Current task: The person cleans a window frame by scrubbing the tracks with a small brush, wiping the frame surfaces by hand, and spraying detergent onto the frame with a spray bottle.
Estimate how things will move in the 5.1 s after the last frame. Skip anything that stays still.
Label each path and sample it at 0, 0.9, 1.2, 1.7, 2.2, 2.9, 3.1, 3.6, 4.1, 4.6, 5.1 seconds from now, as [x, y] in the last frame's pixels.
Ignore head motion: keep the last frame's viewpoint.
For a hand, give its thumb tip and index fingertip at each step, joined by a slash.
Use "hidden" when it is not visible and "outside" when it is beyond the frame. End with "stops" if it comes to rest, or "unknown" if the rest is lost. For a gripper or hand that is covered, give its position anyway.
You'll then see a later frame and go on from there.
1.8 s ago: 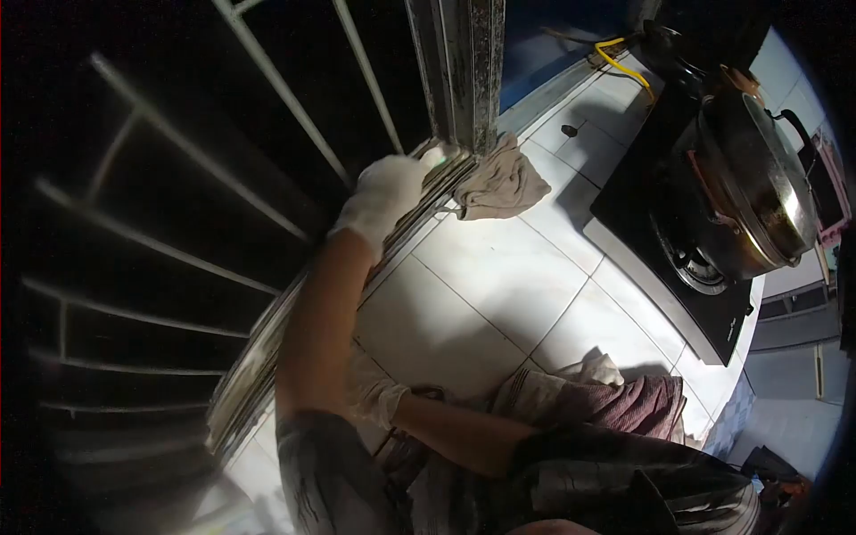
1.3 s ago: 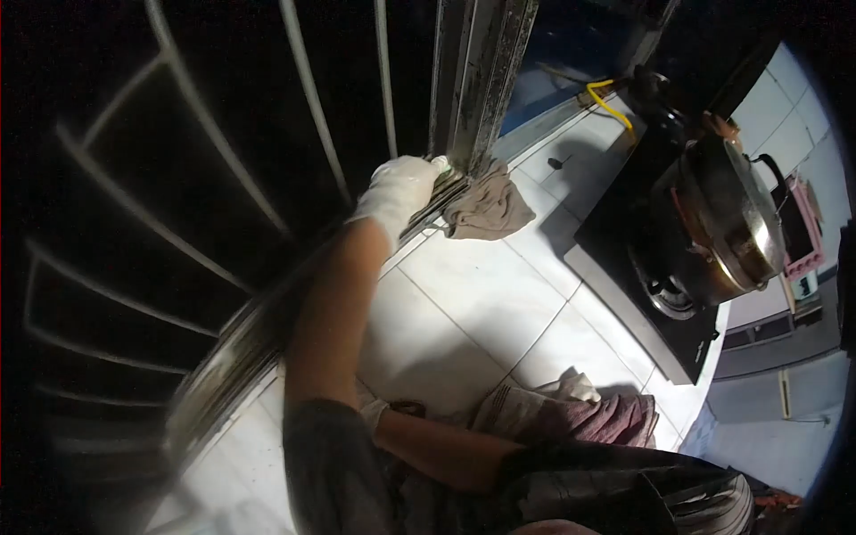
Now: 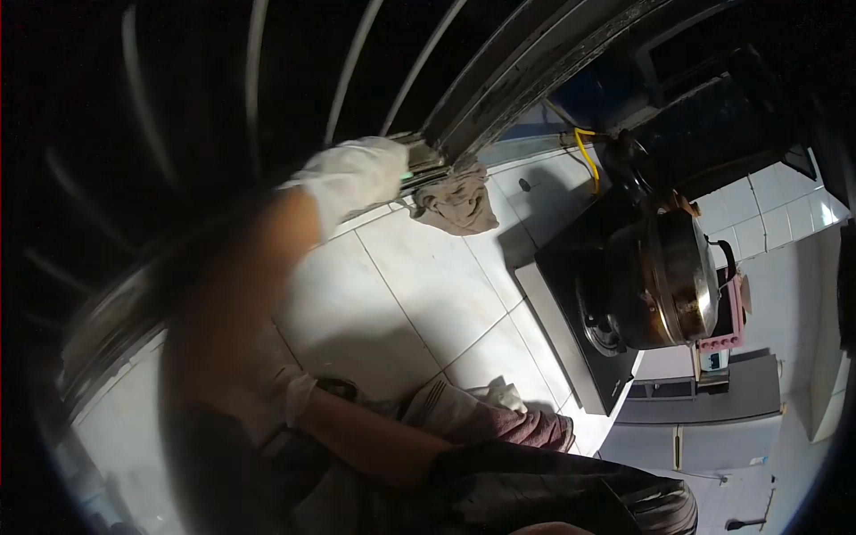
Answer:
green scrub brush: [403, 175] [246, 190] [194, 271] [201, 304] [367, 179] [304, 215] [359, 182] [247, 229] [193, 233] [383, 163] [320, 173]
left hand: [403, 167]/[384, 163] [234, 229]/[243, 198] [204, 284]/[203, 276] [176, 390]/[164, 361] [212, 386]/[215, 366] [223, 386]/[225, 369] [226, 385]/[225, 369] [229, 389]/[225, 371] [231, 386]/[228, 369] [219, 393]/[222, 380] [213, 397]/[217, 384]
right hand: [217, 342]/[224, 339] [239, 272]/[223, 258] [207, 299]/[174, 284] [198, 330]/[185, 315] [357, 171]/[372, 182] [268, 226]/[328, 218] [324, 180]/[368, 183] [223, 217]/[262, 220] [177, 230]/[211, 227] [348, 151]/[385, 162] [295, 163]/[334, 174]

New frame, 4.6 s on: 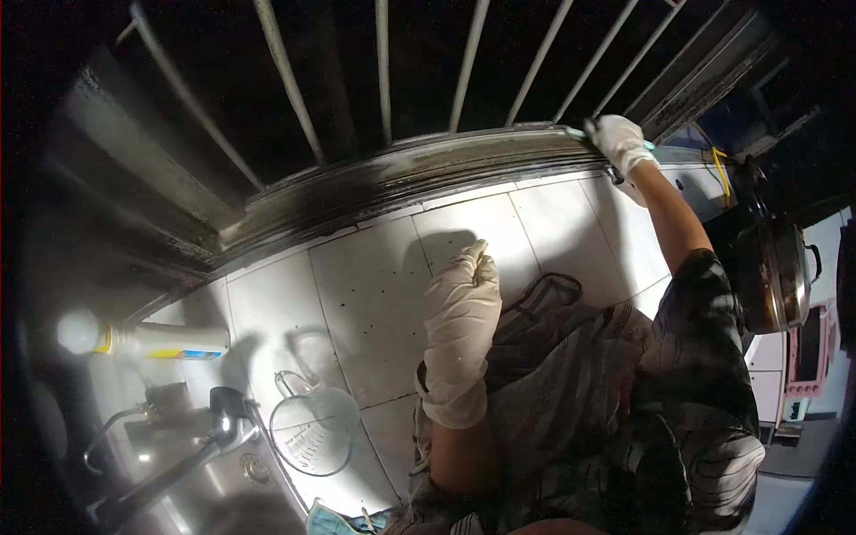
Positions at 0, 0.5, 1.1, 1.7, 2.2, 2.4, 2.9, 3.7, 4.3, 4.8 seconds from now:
green scrub brush: [599, 138] [559, 132] [497, 133] [500, 152] [599, 149] [480, 159] [608, 149] [612, 152] [581, 148] [315, 196]
left hand: [479, 255]/[475, 251] [467, 260]/[465, 256] [468, 258]/[463, 249] [483, 260]/[476, 251] [484, 252]/[484, 253] [488, 255]/[487, 258] [477, 252]/[476, 248] [473, 259]/[470, 252] [473, 259]/[469, 251] [414, 248]/[408, 237]
right hand: [578, 123]/[598, 138] [545, 120]/[566, 136] [485, 124]/[509, 138] [486, 141]/[513, 152] [572, 136]/[599, 152] [463, 157]/[490, 165] [591, 136]/[609, 144] [607, 148]/[620, 149] [590, 133]/[605, 153] [329, 173]/[354, 173]

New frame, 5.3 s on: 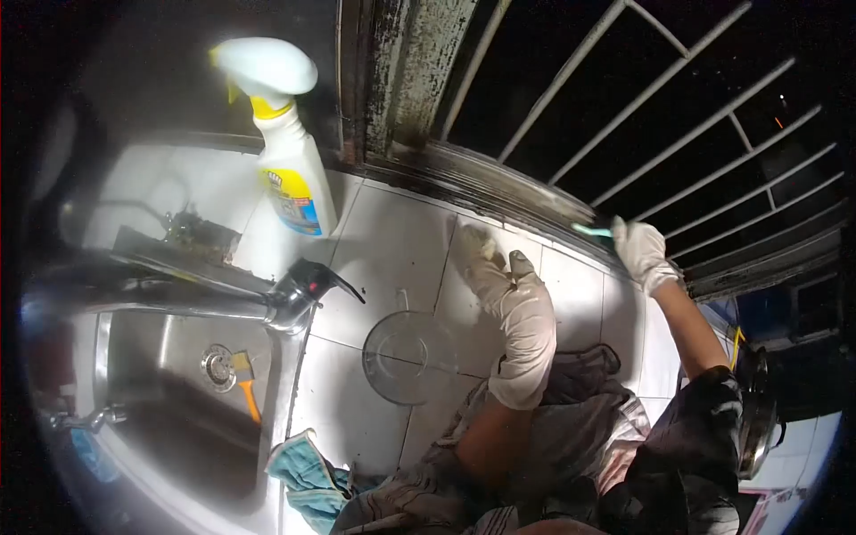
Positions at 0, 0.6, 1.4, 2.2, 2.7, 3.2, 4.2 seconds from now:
green scrub brush: [605, 233] [521, 194] [440, 157] [424, 147] [444, 154] [478, 167] [414, 151]
left hand: [507, 252]/[476, 233] [508, 261]/[459, 233] [508, 266]/[470, 236] [519, 268]/[475, 233] [519, 265]/[470, 235] [522, 264]/[472, 236] [533, 265]/[475, 236]
right hand: [610, 217]/[622, 239] [526, 187]/[534, 196] [453, 163]/[454, 162] [442, 154]/[435, 148] [469, 158]/[469, 158] [495, 176]/[495, 176] [436, 164]/[440, 166]

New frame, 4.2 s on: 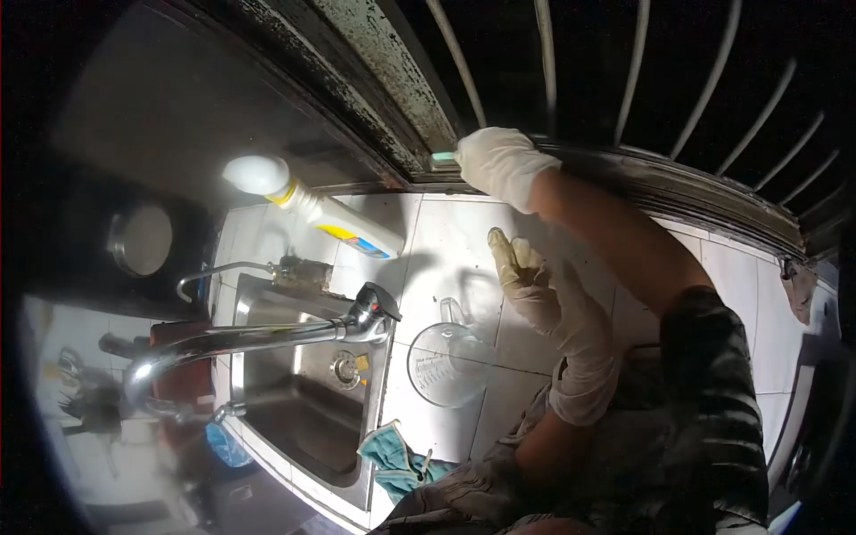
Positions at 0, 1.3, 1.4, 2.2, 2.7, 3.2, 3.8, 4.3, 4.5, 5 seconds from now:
green scrub brush: [453, 156] [537, 147] [490, 146] [539, 129] [438, 57] [440, 53] [540, 195] [534, 275] [537, 272] [541, 271]
left hand: [566, 258]/[500, 238] [569, 263]/[504, 238] [572, 261]/[505, 236] [563, 262]/[502, 236] [549, 264]/[501, 240] [527, 269]/[479, 250] [529, 245]/[523, 226] [526, 251]/[535, 234] [528, 255]/[537, 236] [538, 249]/[548, 235]
right hand: [478, 162]/[487, 161] [554, 162]/[561, 163] [524, 158]/[533, 160] [526, 152]/[544, 145] [408, 101]/[433, 78] [412, 100]/[434, 82] [556, 226]/[554, 223] outside/[400, 21] [444, 47]/[430, 33] [455, 45]/[428, 29]

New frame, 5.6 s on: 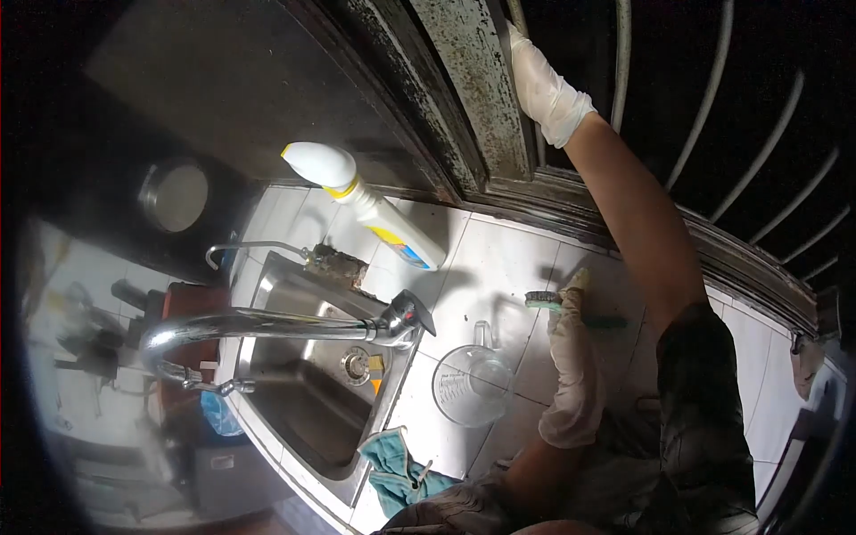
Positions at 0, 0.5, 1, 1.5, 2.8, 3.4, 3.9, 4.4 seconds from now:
sliding window panel with weathered frame: [477, 80] [477, 80] [477, 80] [477, 80] [477, 80] [477, 80] [478, 90] [526, 91]
left hand: [570, 292]/[581, 281] [572, 297]/[578, 278] [567, 290]/[578, 277] [585, 299]/[583, 295] [579, 292]/[589, 285] [573, 305]/[576, 300] [580, 297]/[591, 285] [585, 294]/[594, 280]
right hand: [509, 20]/[488, 15] [473, 27]/[473, 27] [526, 89]/[530, 66] [463, 95]/[464, 93] [500, 46]/[492, 58] [496, 44]/[495, 65] [491, 45]/[479, 52] [521, 36]/[507, 50]

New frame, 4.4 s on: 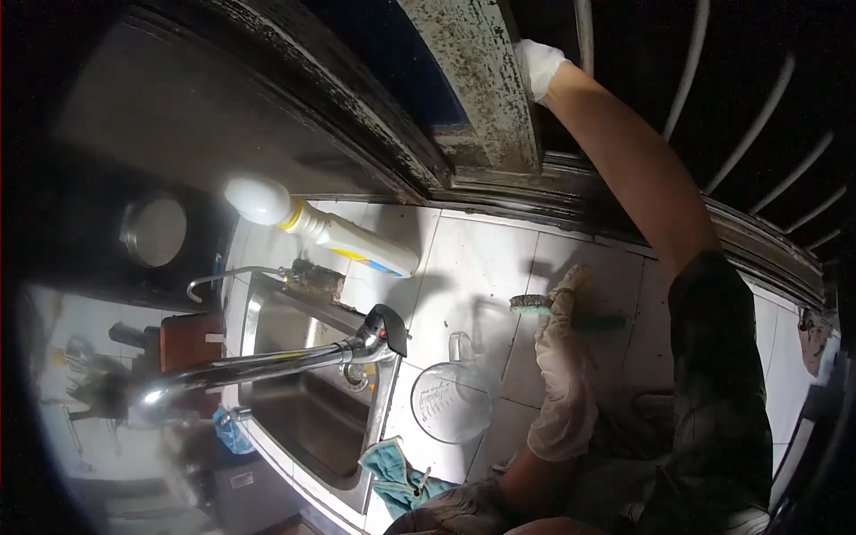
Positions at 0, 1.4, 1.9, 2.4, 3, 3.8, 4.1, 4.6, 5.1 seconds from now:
green scrub brush: [567, 314] [601, 330] [586, 326] [577, 323] [575, 323] [565, 323] [564, 324] [565, 322] [565, 317]
white and yellow spray bottle: [329, 231] [329, 231] [453, 193] [573, 48] [603, 124] [623, 227] [623, 235] [581, 226] [587, 224]
sliding window panel with weathered frame: [475, 74] [444, 17] stops
left hand: [566, 293]/[577, 274] [581, 296]/[592, 316] [567, 302]/[579, 311] [574, 287]/[563, 317] [572, 286]/[567, 308] [569, 288]/[570, 303] [558, 304]/[575, 295] [558, 299]/[571, 289] [560, 296]/[573, 285]
right hand: [464, 12]/[452, 30] [389, 291]/[373, 183] [361, 189]/[349, 121] outside [499, 60]/[509, 1] [568, 224]/[589, 172] [570, 246]/[585, 182] [554, 241]/[581, 188] [548, 256]/[570, 182]

